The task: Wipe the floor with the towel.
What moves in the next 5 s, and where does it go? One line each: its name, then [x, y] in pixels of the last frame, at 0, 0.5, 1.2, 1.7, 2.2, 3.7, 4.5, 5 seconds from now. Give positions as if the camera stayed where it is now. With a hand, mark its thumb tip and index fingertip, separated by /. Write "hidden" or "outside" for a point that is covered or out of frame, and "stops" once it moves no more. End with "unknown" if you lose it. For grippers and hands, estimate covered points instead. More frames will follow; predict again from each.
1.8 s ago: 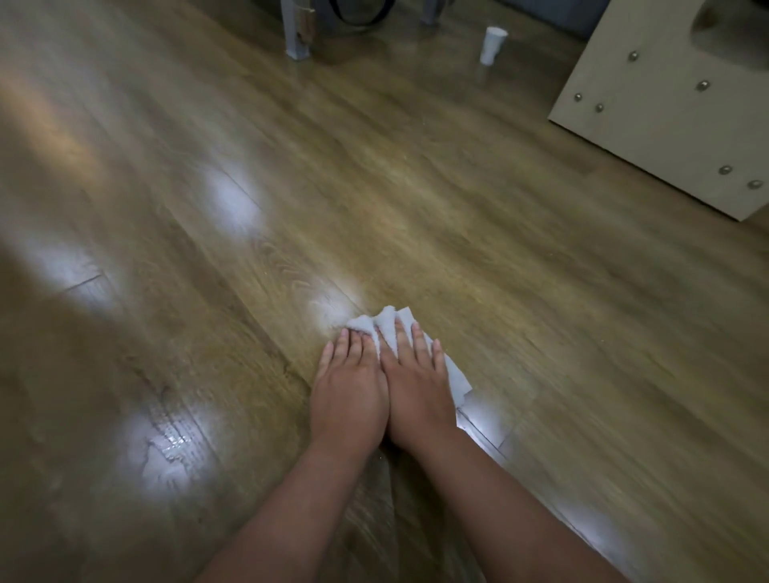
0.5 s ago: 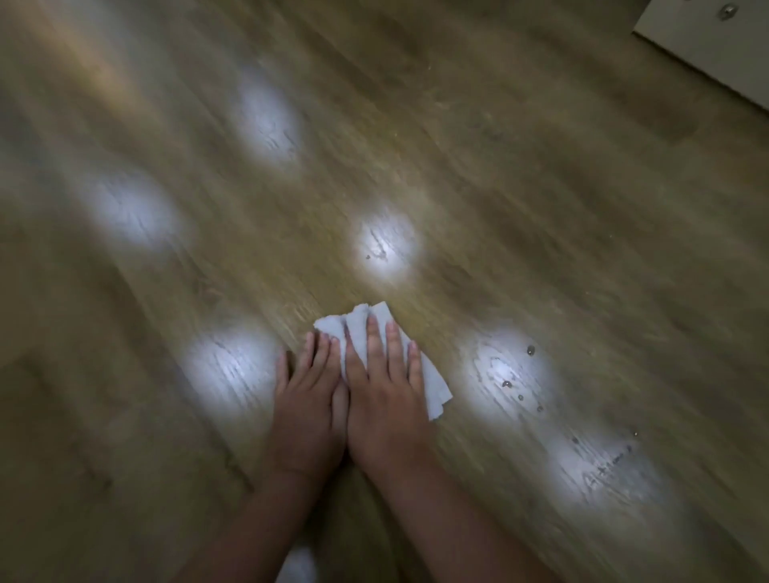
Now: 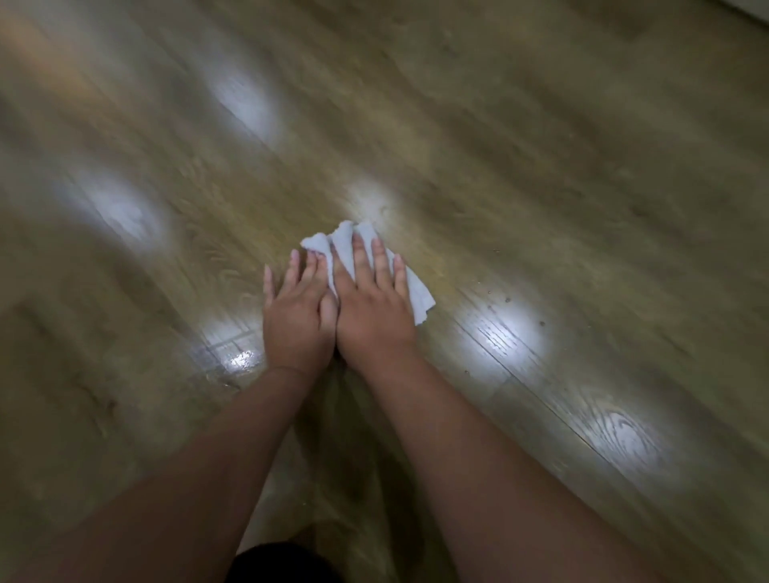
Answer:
white towel: [368, 274] [626, 357] [509, 380] [522, 379] [554, 374] [715, 191] [542, 171] [472, 184]
left hand: [321, 297]/[317, 261] [582, 355]/[574, 315] [469, 415]/[449, 373] [480, 401]/[465, 360] [518, 394]/[498, 350] [686, 189]/[659, 155] [512, 196]/[482, 175] [448, 207]/[421, 187]
right hand: [331, 291]/[337, 245] [578, 360]/[605, 316] [467, 401]/[481, 347] [493, 397]/[497, 337] [525, 388]/[527, 330] [659, 195]/[688, 145] [499, 187]/[490, 155] [438, 202]/[430, 161]

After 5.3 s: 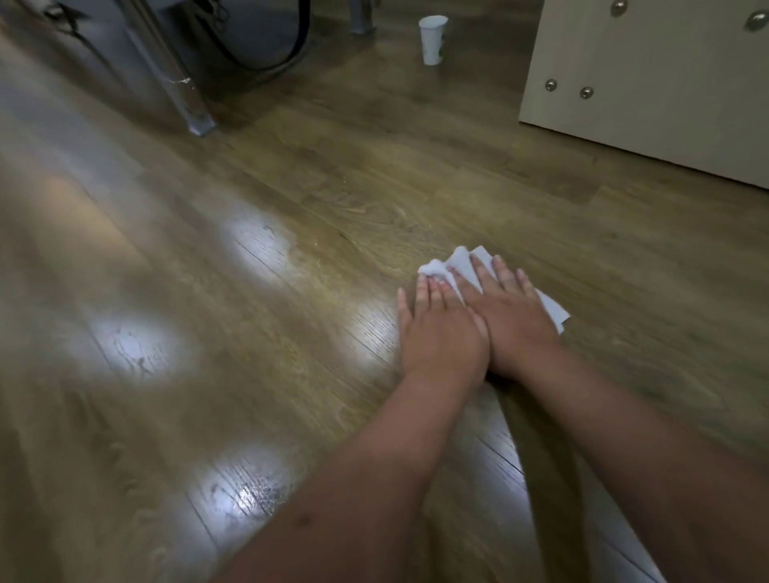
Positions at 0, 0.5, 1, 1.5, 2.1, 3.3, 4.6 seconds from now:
white towel: [493, 293] [503, 269] [500, 270] [507, 275] [477, 236] [402, 178] [257, 286]
left hand: [464, 301]/[438, 269] [476, 289]/[450, 258] [472, 292]/[448, 262] [480, 301]/[454, 270] [457, 255]/[432, 236] [381, 183]/[361, 174] [238, 323]/[224, 313]
right hand: [453, 307]/[455, 259] [466, 285]/[468, 243] [466, 290]/[470, 243] [469, 303]/[473, 249] [450, 254]/[443, 216] [381, 189]/[371, 168] [229, 304]/[228, 270]

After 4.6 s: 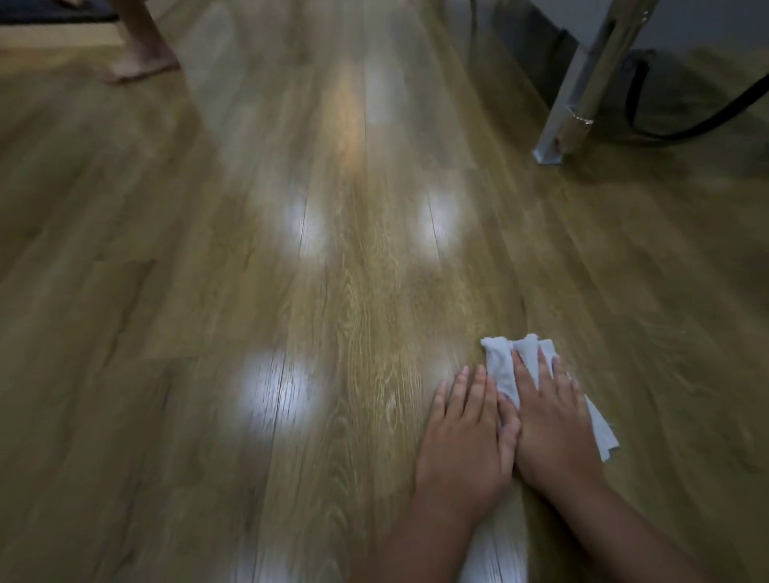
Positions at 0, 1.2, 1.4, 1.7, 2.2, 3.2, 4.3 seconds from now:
white towel: [547, 396] [202, 421] [219, 409] [333, 381] [30, 521] outside outside
left hand: [508, 418]/[487, 381] [141, 466]/[157, 418] [184, 447]/[189, 401] [293, 405]/[296, 364] outside outside outside
right hand: [509, 389]/[521, 347] [169, 433]/[177, 379] [196, 424]/[198, 371] [313, 390]/[317, 340] outside outside outside

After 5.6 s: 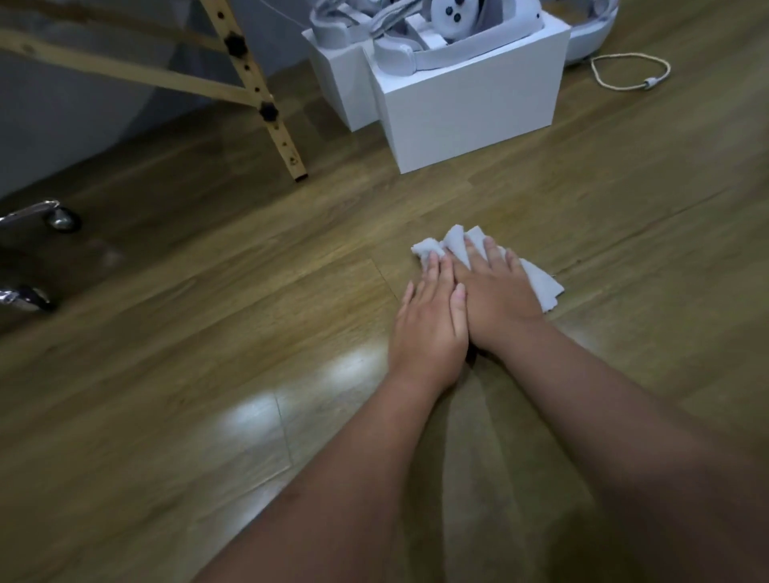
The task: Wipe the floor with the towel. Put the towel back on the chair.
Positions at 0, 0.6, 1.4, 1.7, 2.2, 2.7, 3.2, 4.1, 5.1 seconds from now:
white towel: [488, 270] [314, 401] [524, 377] [654, 431] outside outside outside outside hidden
left hand: [446, 293]/[435, 259] [264, 442]/[269, 392] [480, 396]/[459, 345] [600, 445]/[575, 378] outside outside outside outside unknown
right hand: [436, 291]/[440, 246] [271, 425]/[272, 377] [481, 387]/[482, 330] [584, 426]/[600, 361] outside outside outside outside unknown

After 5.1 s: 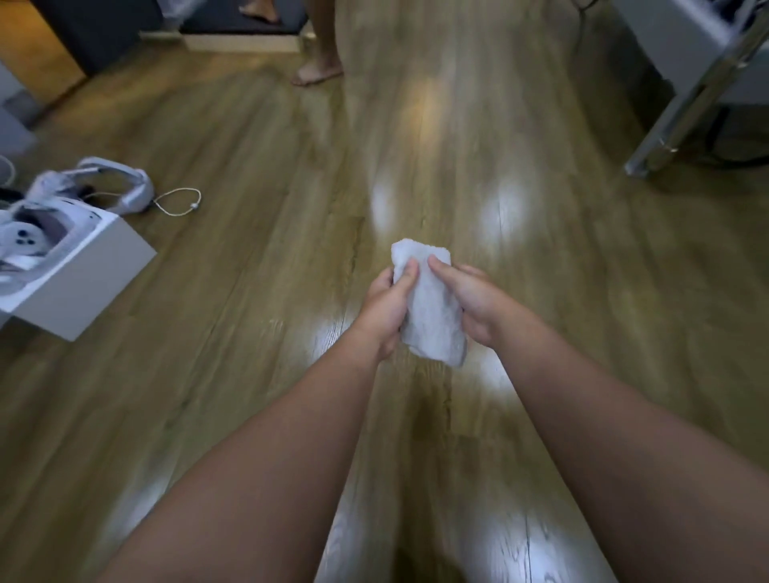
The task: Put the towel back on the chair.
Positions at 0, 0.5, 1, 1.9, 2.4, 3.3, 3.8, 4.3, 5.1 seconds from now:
white towel: [429, 302] [412, 324] hidden hidden hidden hidden hidden hidden hidden
left hand: [417, 264]/[422, 275] [384, 232]/[350, 259] unknown
right hand: [421, 265]/[424, 274] [420, 248]/[444, 246] unknown

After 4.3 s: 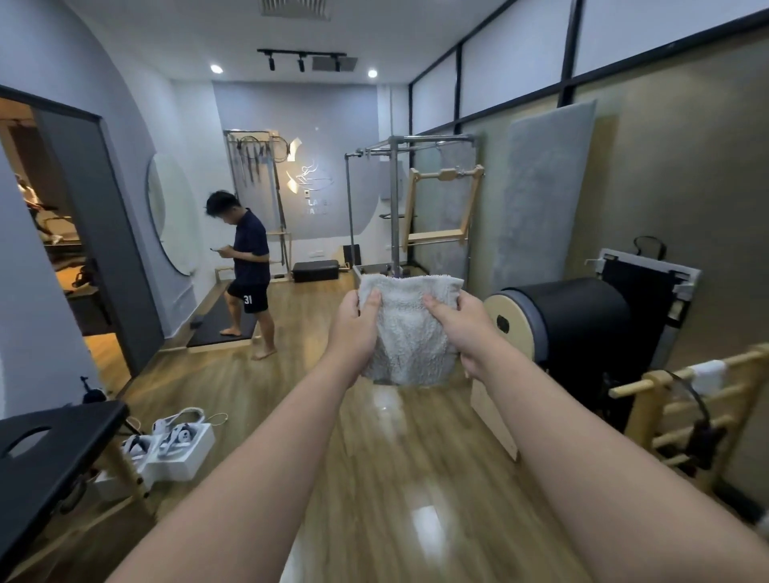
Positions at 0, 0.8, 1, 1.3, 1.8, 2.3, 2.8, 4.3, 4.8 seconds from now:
white towel: [410, 329] outside outside outside outside outside outside outside outside
left hand: [380, 290]/[385, 304] outside outside outside outside outside outside outside outside
right hand: [428, 298]/[429, 298] outside outside outside outside outside outside outside outside

